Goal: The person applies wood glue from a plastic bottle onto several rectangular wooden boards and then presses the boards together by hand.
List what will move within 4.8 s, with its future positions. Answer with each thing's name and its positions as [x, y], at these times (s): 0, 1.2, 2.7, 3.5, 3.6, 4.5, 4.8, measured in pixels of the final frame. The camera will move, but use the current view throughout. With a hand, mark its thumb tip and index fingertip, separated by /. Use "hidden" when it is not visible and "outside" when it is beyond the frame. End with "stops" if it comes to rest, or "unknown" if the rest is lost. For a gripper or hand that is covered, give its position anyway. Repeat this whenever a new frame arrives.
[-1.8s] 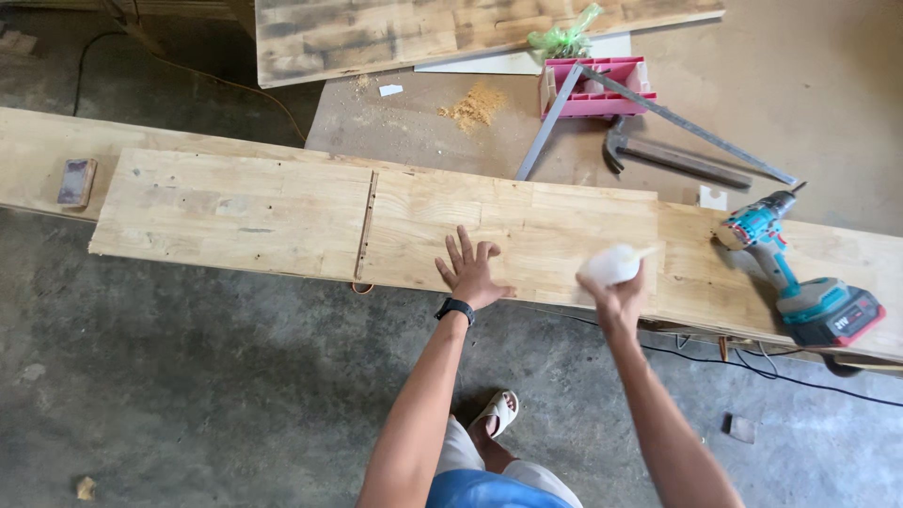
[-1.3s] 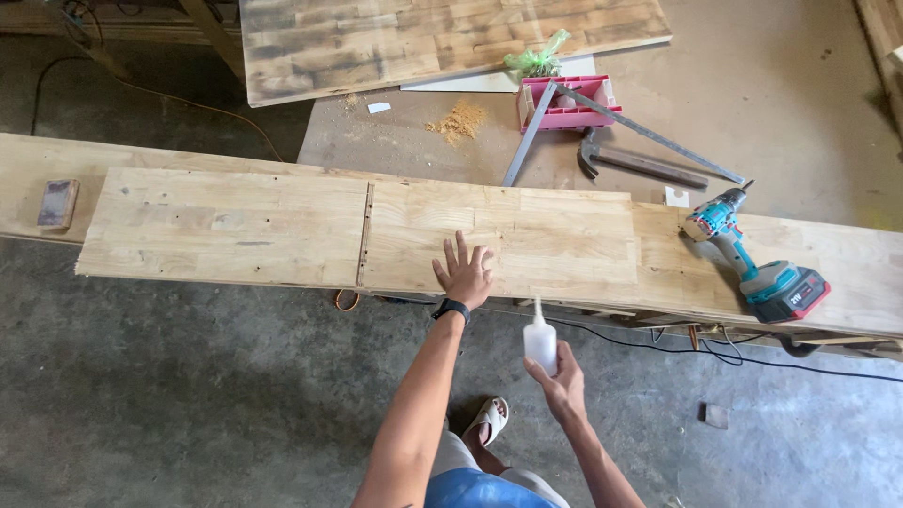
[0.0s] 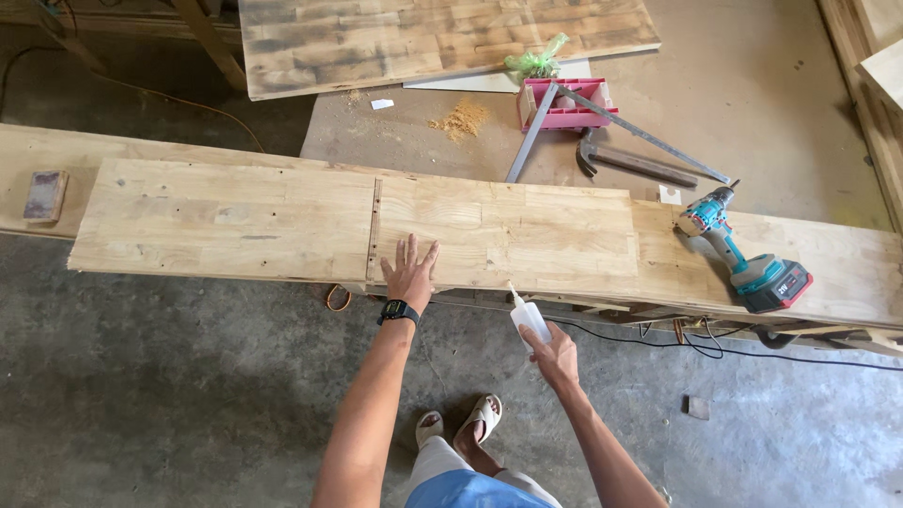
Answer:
white plastic glue bottle: [529, 322] [551, 323] [594, 245] [588, 232] stops
left hand: [433, 290]/[436, 244] [433, 289]/[436, 243] [448, 147]/[447, 147] [497, 283]/[490, 282] stops
right hand: [516, 329]/[527, 331] [533, 331]/[556, 317] [569, 239]/[607, 235] [569, 233]/[600, 228] stops

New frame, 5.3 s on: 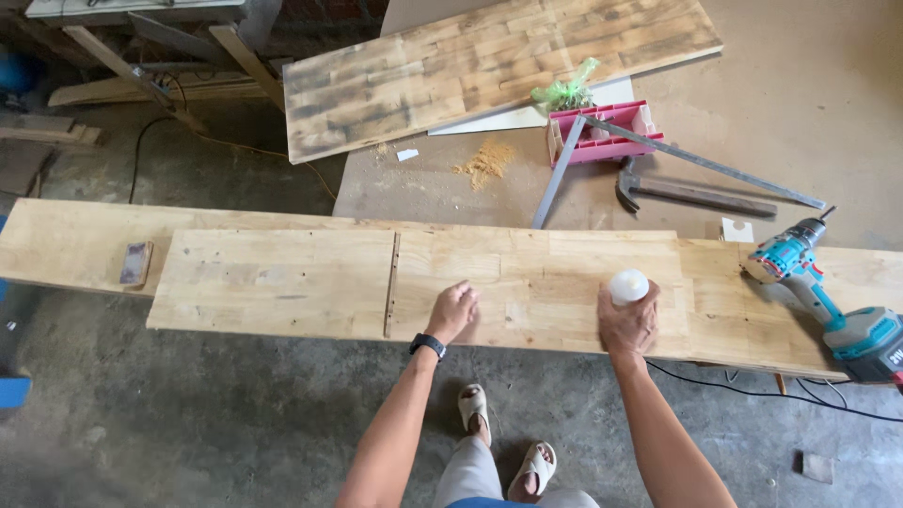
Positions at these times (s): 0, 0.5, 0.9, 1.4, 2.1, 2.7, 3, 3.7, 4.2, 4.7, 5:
white plastic glue bottle: [628, 288] [622, 274] [620, 273] [618, 286] [432, 299] [424, 293] stops
left hand: [477, 293]/[477, 312] [484, 176]/[489, 171] [494, 191]/[498, 189] [358, 259]/[363, 259] [318, 238]/[320, 243] [325, 234]/[320, 234] [317, 234]/[320, 238] [330, 235]/[325, 237] [317, 233]/[317, 236] [327, 234]/[317, 232] [310, 232]/[313, 232]
right hand: [603, 289]/[643, 284] [607, 291]/[648, 283] [610, 292]/[652, 286] [612, 286]/[660, 288] [444, 302]/[493, 298] [441, 301]/[483, 300] stops

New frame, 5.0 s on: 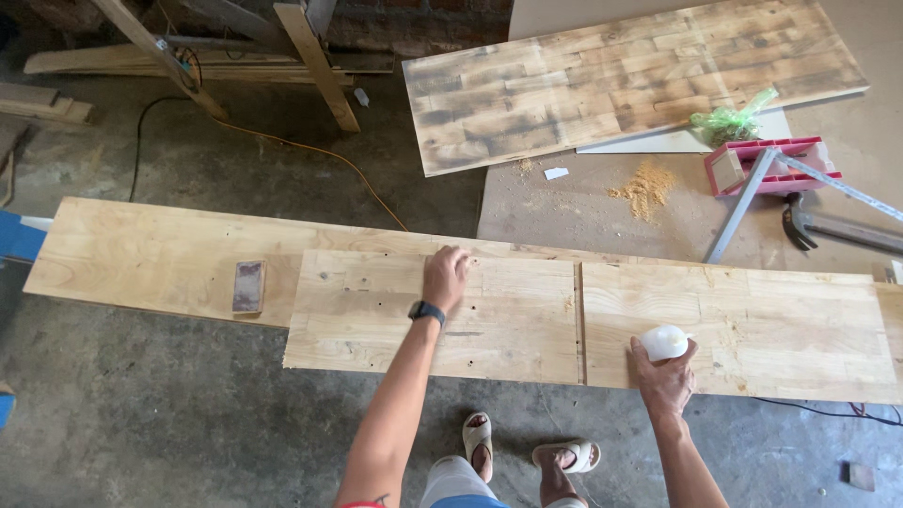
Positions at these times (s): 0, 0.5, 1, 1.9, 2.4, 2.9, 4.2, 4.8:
white plastic glue bottle: [663, 343] [660, 347] [661, 340] [661, 340] [661, 340] [661, 340] [662, 340] [526, 292]
left hand: [465, 259]/[467, 258] [482, 282]/[470, 255] [478, 280]/[477, 258] [478, 274]/[462, 248] [470, 275]/[450, 248] [467, 278]/[456, 249] [486, 279]/[467, 247] [444, 277]/[418, 252]
right hand: [633, 343]/[678, 344] [641, 366]/[675, 335] [649, 220]/[657, 202] [533, 235]/[531, 229] [485, 264]/[484, 263] [491, 285]/[484, 270] [632, 330]/[673, 332] [515, 305]/[532, 279]

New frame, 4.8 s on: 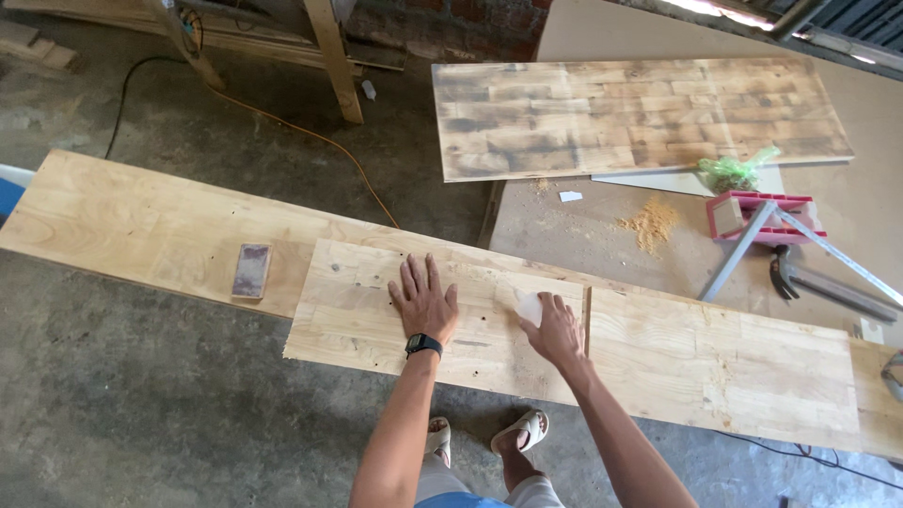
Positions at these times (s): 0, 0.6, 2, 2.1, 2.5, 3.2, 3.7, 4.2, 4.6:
white plastic glue bottle: [531, 309] [526, 296] [678, 369] [673, 371] [672, 372] [671, 370] stops
left hand: [453, 286]/[429, 258] [456, 283]/[432, 254] [479, 294]/[460, 258] [492, 295]/[472, 259] [507, 289]/[474, 255] [504, 293]/[473, 262] [485, 300]/[455, 270] [470, 310]/[452, 275] [462, 336]/[458, 294]
right hand: [519, 321]/[537, 298] [520, 309]/[535, 290] [658, 360]/[695, 369] [649, 364]/[689, 373] [646, 365]/[686, 373] [639, 371]/[678, 375] [679, 276]/[674, 270] [642, 240]/[644, 240] [631, 250]/[633, 244]

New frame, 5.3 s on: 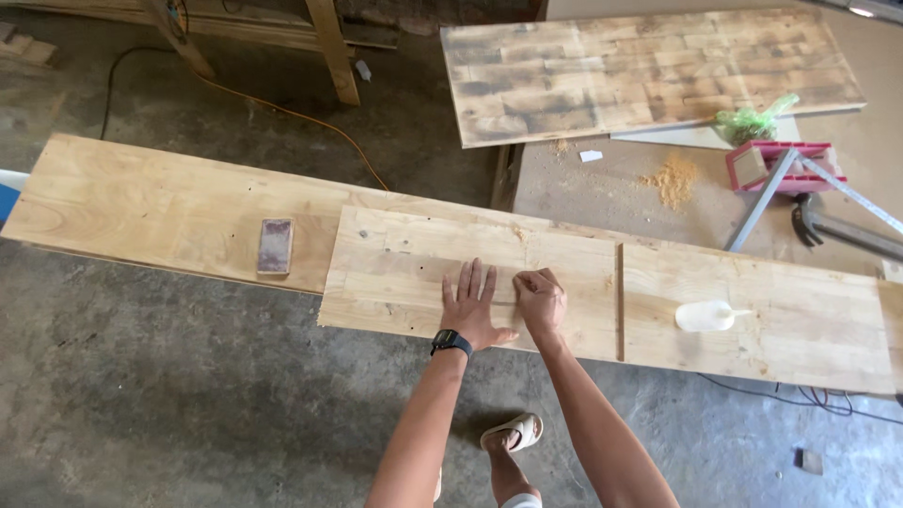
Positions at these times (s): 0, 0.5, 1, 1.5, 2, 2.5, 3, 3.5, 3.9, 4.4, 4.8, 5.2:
white plastic glue bottle: [704, 316] [704, 316] [704, 316] [704, 316] [704, 316] [704, 316] [704, 316] [704, 316] [698, 319] [591, 330] [561, 352] [550, 348]
left hand: [514, 335]/[493, 270] [504, 332]/[493, 269] [506, 330]/[491, 269] [503, 327]/[491, 270] [501, 325]/[491, 270] [502, 327]/[491, 270] [514, 337]/[513, 284] stops
right hand: [513, 281]/[516, 278] [509, 296]/[515, 277] [503, 302]/[516, 279] [499, 301]/[514, 274] [499, 303]/[508, 276] [498, 306]/[500, 282] [616, 366]/[631, 344] [712, 345]/[747, 345] [665, 315]/[714, 314] [566, 339]/[590, 330] [541, 357]/[568, 342] [531, 355]/[555, 338]

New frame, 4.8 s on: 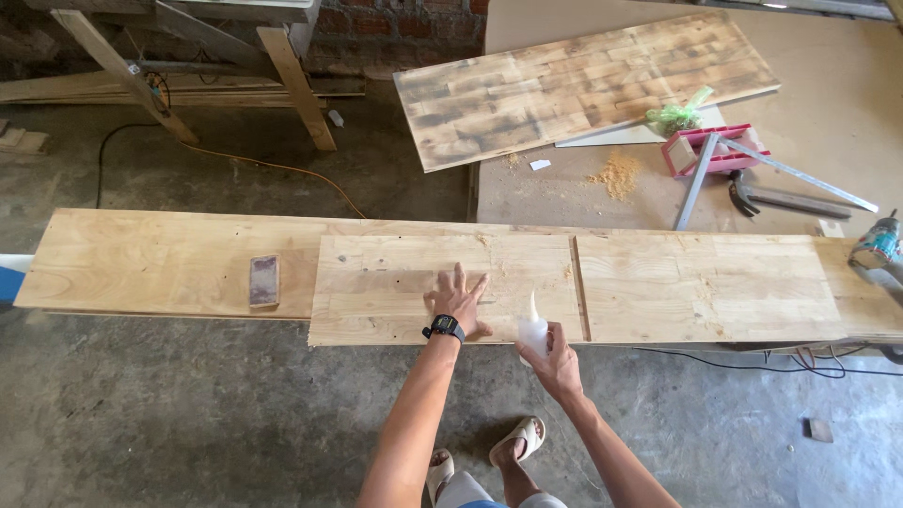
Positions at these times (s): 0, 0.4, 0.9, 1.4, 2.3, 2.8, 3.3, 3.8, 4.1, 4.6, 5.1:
white plastic glue bottle: [533, 337] [522, 334] [516, 317] [515, 306] [584, 290] [627, 301] stops
left hand: [490, 334]/[484, 277] [492, 335]/[485, 278] [491, 330]/[466, 273] [492, 331]/[466, 274] [491, 323]/[456, 284] [491, 303]/[467, 274] [494, 306]/[476, 275] [496, 303]/[488, 278] stops
right hand: [517, 345]/[541, 329] [507, 344]/[528, 327] [507, 330]/[523, 314] [508, 319]/[520, 306] [563, 295]/[596, 283] [611, 299]/[642, 297] stops

